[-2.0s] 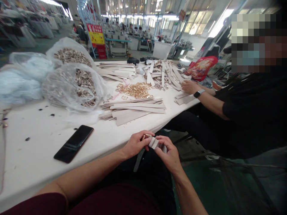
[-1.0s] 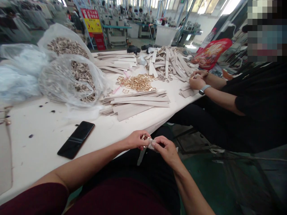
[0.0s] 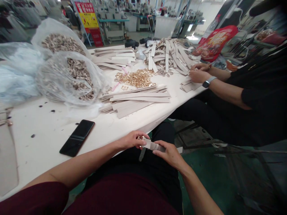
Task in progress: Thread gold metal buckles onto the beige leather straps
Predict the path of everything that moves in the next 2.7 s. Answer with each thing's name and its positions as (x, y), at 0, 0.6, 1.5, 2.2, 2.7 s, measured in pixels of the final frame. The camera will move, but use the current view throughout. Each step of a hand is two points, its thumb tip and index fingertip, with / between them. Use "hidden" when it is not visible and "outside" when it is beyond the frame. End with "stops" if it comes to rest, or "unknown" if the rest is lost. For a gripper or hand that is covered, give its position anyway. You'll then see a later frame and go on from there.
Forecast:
beige leather strap with gold buckle: (156, 147) (149, 165) (159, 173) (160, 177) (157, 176)
left hand: (148, 144)/(150, 140) (144, 160)/(145, 157) (142, 158)/(144, 156) (145, 158)/(143, 157) (145, 167)/(149, 158)
right hand: (154, 151)/(153, 143) (143, 167)/(143, 157) (146, 161)/(147, 162) (143, 162)/(147, 161) (142, 160)/(146, 160)

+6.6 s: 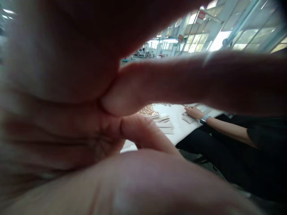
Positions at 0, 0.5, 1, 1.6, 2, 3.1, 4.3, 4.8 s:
beige leather strap: hidden (144, 121) (147, 118) (171, 163) (171, 158) (164, 173) (157, 177) (152, 164)

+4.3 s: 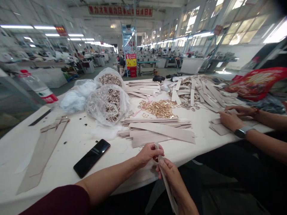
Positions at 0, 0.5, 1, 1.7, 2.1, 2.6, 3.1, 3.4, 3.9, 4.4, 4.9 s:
beige leather strap: (166, 182) (162, 167) (160, 157) (165, 171) (167, 177) (164, 170) (165, 170) (167, 172) (167, 157) (164, 162) (164, 161)
small beige keeper loop: hidden hidden (114, 117) (149, 141) (152, 146) (155, 151) (160, 158) (166, 158) (168, 149) (164, 158) (164, 160)
left hand: (165, 153)/(163, 152) (132, 128)/(134, 125) (115, 117)/(116, 117) (151, 139)/(154, 138) (153, 144)/(158, 143) (154, 151)/(157, 145) (160, 155)/(160, 147) (166, 164)/(168, 161) (167, 147)/(166, 151) (162, 146)/(159, 152) (146, 114)/(145, 114)

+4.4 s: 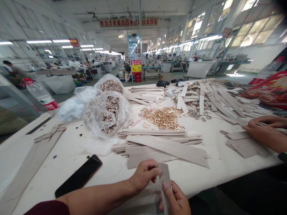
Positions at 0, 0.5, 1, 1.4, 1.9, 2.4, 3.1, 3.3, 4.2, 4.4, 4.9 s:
beige leather strap: (165, 194) (165, 190) (165, 187) (166, 189) outside outside outside outside outside outside outside
gold metal buckle: (146, 125) (146, 125) (146, 127) (145, 121) outside hidden outside outside outside outside outside
small beige keeper loop: (166, 186) (166, 189) (165, 192) (165, 188) outside hidden hidden hidden hidden hidden hidden
left hand: (163, 171)/(159, 177) (146, 123)/(146, 122) (147, 127)/(145, 124) (150, 120)/(147, 121) (160, 199)/(173, 203) outside outside outside outside outside outside

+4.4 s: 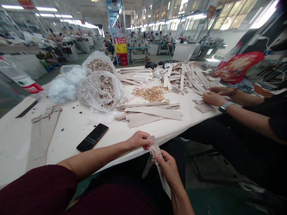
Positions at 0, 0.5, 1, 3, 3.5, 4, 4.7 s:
beige leather strap: (161, 172) (159, 173) (157, 167) (139, 125) (130, 120) (132, 121) (164, 122)
gold metal buckle: (155, 153) (154, 153) (153, 150) (134, 120) hidden hidden (136, 121)
small beige keeper loop: hidden hidden hidden hidden (116, 106) (115, 106) (145, 122)
left hand: (156, 143)/(153, 145) (155, 148)/(152, 147) (154, 146)/(155, 148) (139, 116)/(142, 121) (140, 116)/(143, 120) (142, 117)/(144, 122) (140, 117)/(142, 120)
right hand: (155, 153)/(153, 153) (155, 153)/(152, 158) (155, 149)/(153, 156) (117, 105)/(117, 107) (116, 105)/(117, 107) (115, 105)/(116, 107) (146, 121)/(146, 121)

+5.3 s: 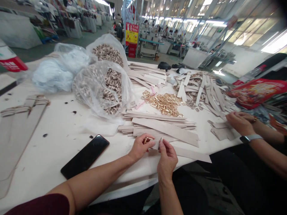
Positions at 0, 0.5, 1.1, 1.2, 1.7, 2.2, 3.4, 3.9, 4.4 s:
beige leather strap: (184, 153) (187, 161) (175, 158) (175, 158) (187, 168) (181, 164) (183, 160) stops
gold metal buckle: (146, 140) (148, 141) (149, 143) (149, 143) (149, 145) (147, 142) (149, 142) (150, 146) (150, 146)
small beige keeper loop: (161, 142) (160, 148) (160, 149) (160, 150) (159, 149) (156, 146) (155, 149) (154, 150) (158, 149)
left hand: (155, 143)/(154, 139) (156, 145)/(155, 142) (158, 148)/(157, 144) (158, 148)/(157, 144) (157, 144)/(155, 141) (155, 142)/(154, 139) (155, 143)/(156, 143) (154, 146)/(156, 144) (156, 147)/(156, 144)
right hand: (162, 144)/(164, 141) (163, 149)/(160, 145) (164, 151)/(161, 146) (165, 152)/(161, 146) (159, 152)/(162, 143) (158, 149)/(158, 146) (157, 150)/(159, 147) (155, 150)/(155, 147) (156, 148)/(155, 148)

